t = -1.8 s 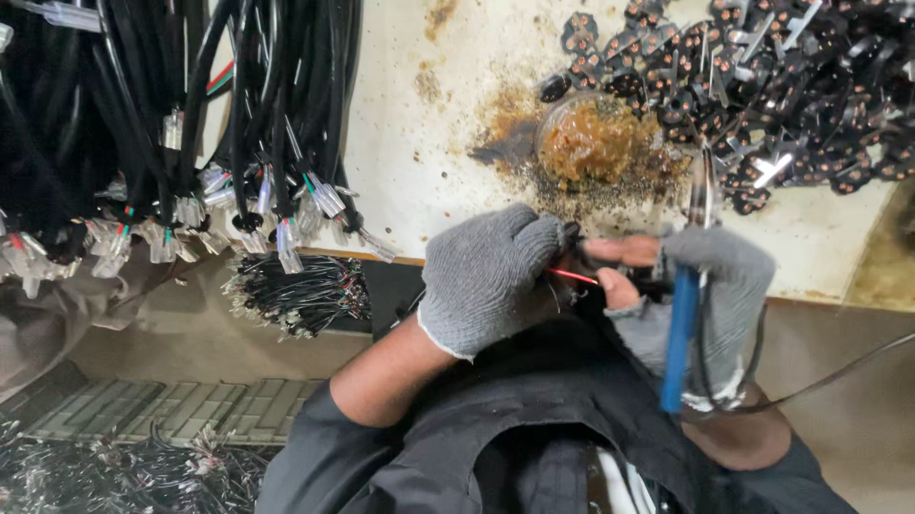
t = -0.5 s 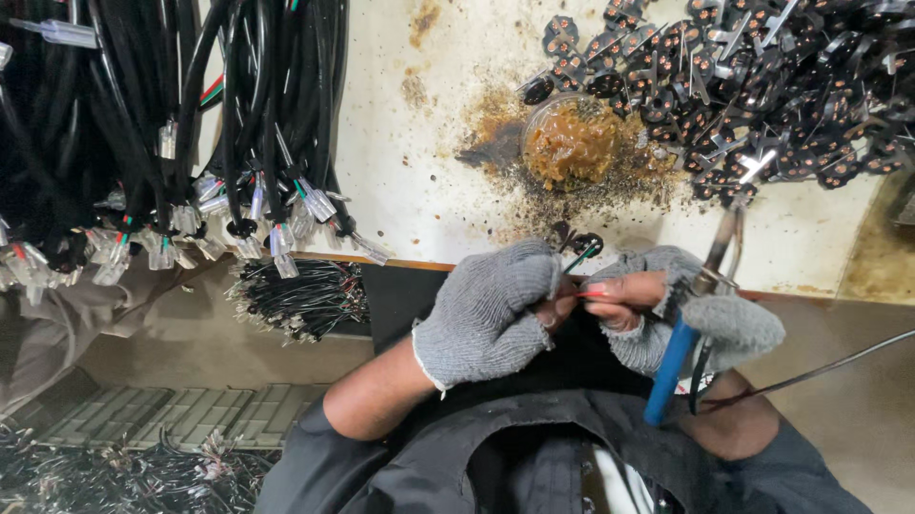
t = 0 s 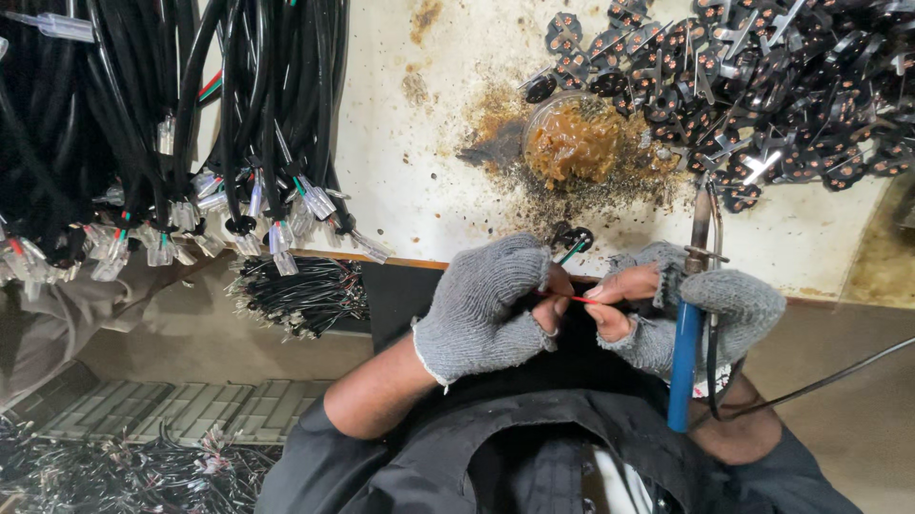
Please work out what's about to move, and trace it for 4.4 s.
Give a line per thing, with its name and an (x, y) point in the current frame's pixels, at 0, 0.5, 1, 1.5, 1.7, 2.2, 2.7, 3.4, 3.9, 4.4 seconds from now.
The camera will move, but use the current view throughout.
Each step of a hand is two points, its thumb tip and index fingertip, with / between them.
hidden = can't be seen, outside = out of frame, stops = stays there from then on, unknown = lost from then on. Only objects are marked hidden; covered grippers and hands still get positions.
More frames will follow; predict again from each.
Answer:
blue-handled soldering iron: (692, 303) (685, 303) (622, 294) (722, 275) (706, 272) (705, 273) (690, 293) (640, 274) (659, 297) (643, 342)
black cable with red and green wires: (555, 290) (549, 293) (461, 249) (472, 170) (472, 168) (471, 212) (549, 301) (552, 246) stops
left hand: (558, 307)/(556, 294) (567, 313)/(556, 298) (485, 240)/(463, 247) (517, 169)/(495, 170) (518, 164)/(493, 166) (514, 200)/(493, 204) (566, 345)/(550, 318) (548, 272)/(541, 248) (557, 254)/(542, 246) (560, 257)/(545, 248)
right hand: (589, 314)/(609, 298) (583, 313)/(599, 294) (581, 262)/(576, 235) (639, 242)/(642, 229) (623, 246)/(644, 230) (608, 249)/(677, 239) (588, 283)/(601, 254) (572, 260)/(589, 241) (583, 311)/(609, 259) (603, 323)/(602, 299)

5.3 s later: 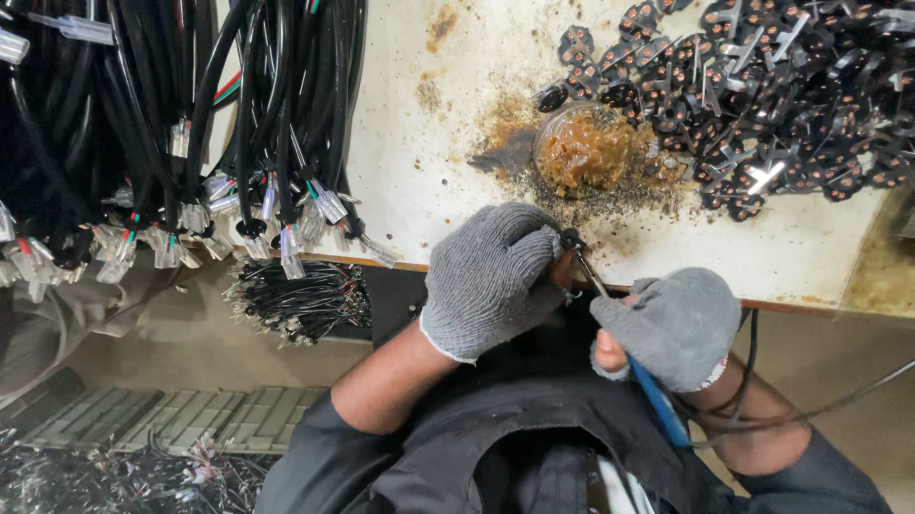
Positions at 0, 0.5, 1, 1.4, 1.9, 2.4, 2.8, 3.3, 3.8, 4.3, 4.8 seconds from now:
blue-handled soldering iron: (633, 357) (633, 352) (666, 342) (833, 272) (668, 261) (664, 268) (660, 274) (689, 280) (654, 277) (649, 268) (658, 302)
black cable with red and green wires: (560, 246) (561, 246) (562, 246) (562, 244) (563, 245) (564, 243) (561, 245) (524, 275) hidden hidden hidden
black cable with red and green wires: hidden hidden hidden hidden hidden hidden hidden hidden hidden (299, 70) (284, 231)
round black connector with copper contacts: (745, 206) (745, 206) (745, 206) (750, 205) (604, 233) stops
left hand: (567, 264)/(555, 251) (568, 259)/(554, 253) (562, 264)/(551, 253) (566, 257)/(552, 252) (564, 265)/(558, 250) (564, 268)/(556, 245) (557, 263)/(547, 247) (497, 301)/(498, 262) (537, 143)/(535, 60) (288, 138)/(283, 111) (320, 300)/(337, 276)
right hand: (601, 330)/(600, 319) (599, 333)/(598, 319) (612, 329)/(629, 295) (737, 221)/(761, 225) (606, 237)/(621, 231) (596, 281)/(597, 267) (598, 243)/(626, 254) (594, 268)/(649, 257) (618, 233)/(619, 234) (602, 239)/(613, 244) (603, 263)/(618, 245)

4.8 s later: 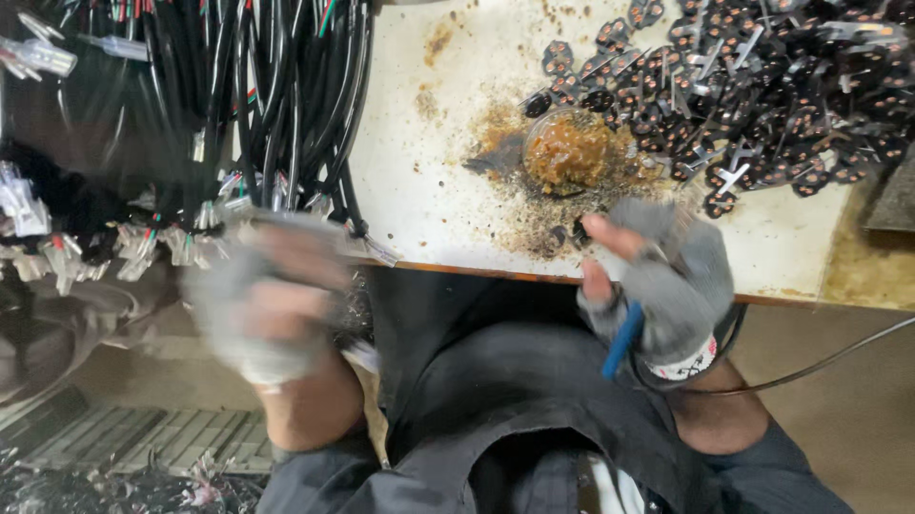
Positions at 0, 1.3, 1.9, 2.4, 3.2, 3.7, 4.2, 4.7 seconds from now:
blue-handled soldering iron: (643, 297) (684, 292) (683, 290) (681, 289) (640, 272) (623, 278) (642, 320) (639, 350)
black cable with red and green wires: (293, 226) (546, 292) (543, 289) (545, 293) (492, 184) (506, 279) (550, 273) (554, 271)
round black connector with copper contacts: (585, 228) (585, 228) (585, 228) (585, 228) (570, 241) (561, 248) stops
left hand: (325, 288)/(341, 269) (547, 307)/(544, 293) (543, 302)/(539, 289) (567, 307)/(560, 289) (525, 188)/(499, 184) (532, 291)/(519, 275) (552, 290)/(544, 267) (553, 282)/(537, 268)
right hand: (591, 262)/(604, 245) (588, 302)/(599, 289) (584, 295)/(598, 286) (590, 305)/(600, 287) (599, 251)/(614, 256) (568, 270)/(599, 261) (591, 341)/(620, 278) (594, 339)/(601, 306)

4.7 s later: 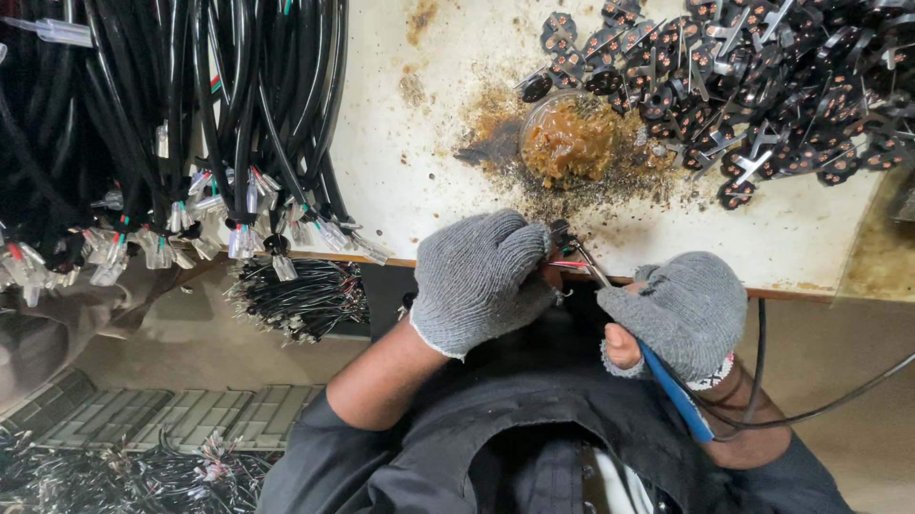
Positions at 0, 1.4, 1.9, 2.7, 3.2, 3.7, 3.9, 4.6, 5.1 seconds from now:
blue-handled soldering iron: (643, 343) (634, 349) (634, 344) (639, 332) (633, 326) (688, 310) (660, 302) (643, 346) (679, 285)
black cable with red and green wires: (555, 263) (557, 262) (554, 257) (556, 252) (556, 250) (554, 244) (556, 246) stops
left hand: (554, 274)/(536, 260) (556, 276)/(542, 256) (555, 262)/(545, 245) (563, 267)/(543, 250) (560, 261)/(536, 249) (555, 252)/(545, 239) (559, 258)/(542, 243) (559, 265)/(542, 248) (560, 267)/(540, 250)
right hand: (596, 332)/(604, 296) (610, 335)/(596, 312) (600, 328)/(594, 303) (598, 300)/(590, 283) (594, 301)/(586, 283) (644, 344)/(639, 279) (616, 321)/(629, 257) (608, 317)/(611, 303) (632, 286)/(638, 252)

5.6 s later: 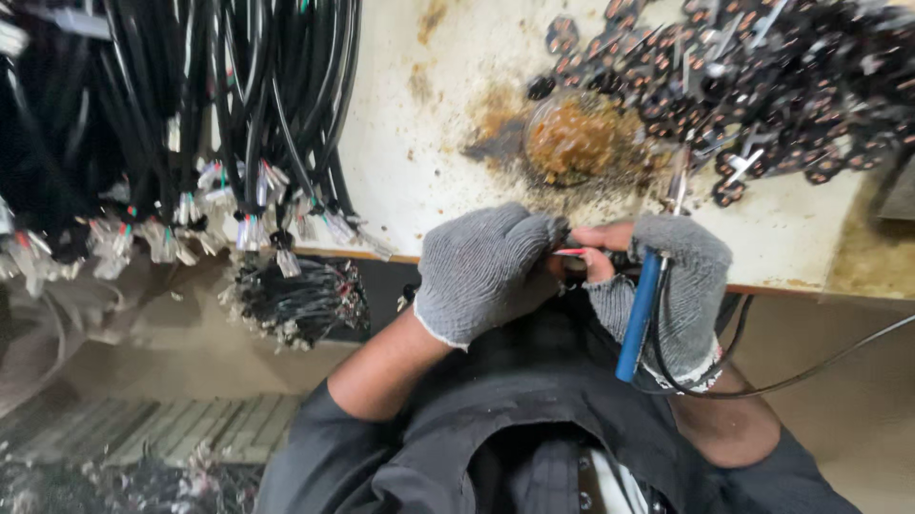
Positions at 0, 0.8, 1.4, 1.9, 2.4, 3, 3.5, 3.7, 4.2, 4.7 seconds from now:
blue-handled soldering iron: (653, 266) (682, 269) (689, 277) (682, 292) (716, 257) (703, 261) (682, 282) (675, 290) (619, 271) (625, 273)
black cable with red and green wires: (559, 253) (547, 268) (562, 277) (544, 285) (465, 157) (478, 152) (474, 260) (513, 293) (537, 245) (546, 242)
round black connector with copper contacts: (570, 238) (582, 248) (580, 247) (556, 222) (488, 80) (502, 78) (530, 199) (570, 250) (561, 246) (559, 237)
left hand: (558, 264)/(544, 248) (560, 276)/(550, 262) (567, 291)/(566, 271) (560, 302)/(551, 288) (502, 171)/(479, 167) (516, 159)/(493, 157) (511, 269)/(489, 260) (547, 324)/(521, 307) (546, 282)/(529, 270) (547, 268)/(532, 249)
right hand: (583, 248)/(595, 231) (584, 279)/(625, 250) (593, 281)/(633, 262) (585, 299)/(598, 289) (619, 238)/(704, 231) (609, 240)/(637, 239) (583, 259)/(610, 233) (571, 280)/(600, 241) (566, 252)/(571, 235) (572, 251)/(580, 230)

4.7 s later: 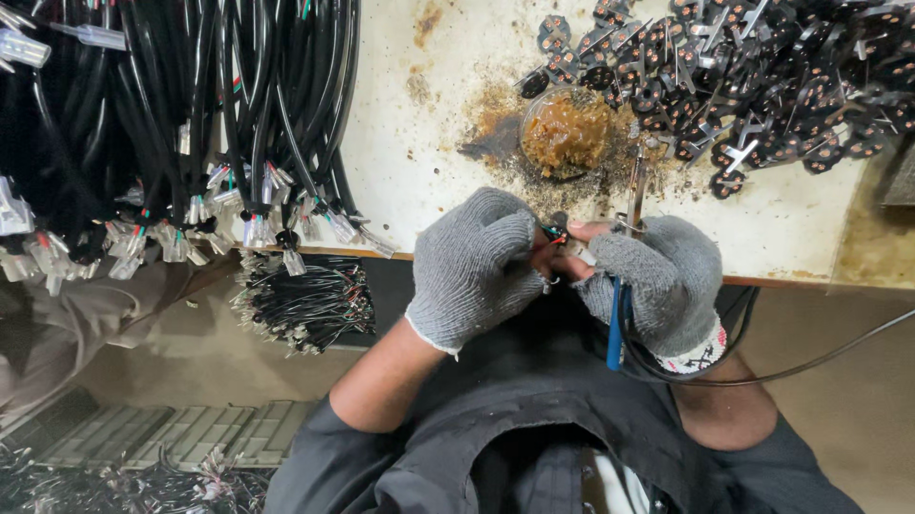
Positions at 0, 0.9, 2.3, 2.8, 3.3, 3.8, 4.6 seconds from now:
blue-handled soldering iron: (625, 268) (636, 327) (628, 337) (628, 333) (696, 268) (828, 214) (653, 248)
round black connector with copper contacts: (725, 183) (725, 183) (725, 183) (725, 183) (725, 183) (730, 179) (595, 224)
left hand: (548, 266)/(531, 246) (548, 253)/(531, 244) (554, 250)/(535, 244) (554, 248)/(535, 242) (549, 247)/(531, 243) (553, 241)/(535, 239) (543, 235)/(534, 232)
right hand: (572, 248)/(579, 226) (595, 310)/(598, 291) (595, 316)/(592, 297) (594, 317)/(592, 297) (657, 283)/(658, 245) (740, 186)/(809, 163) (595, 217)/(627, 205)

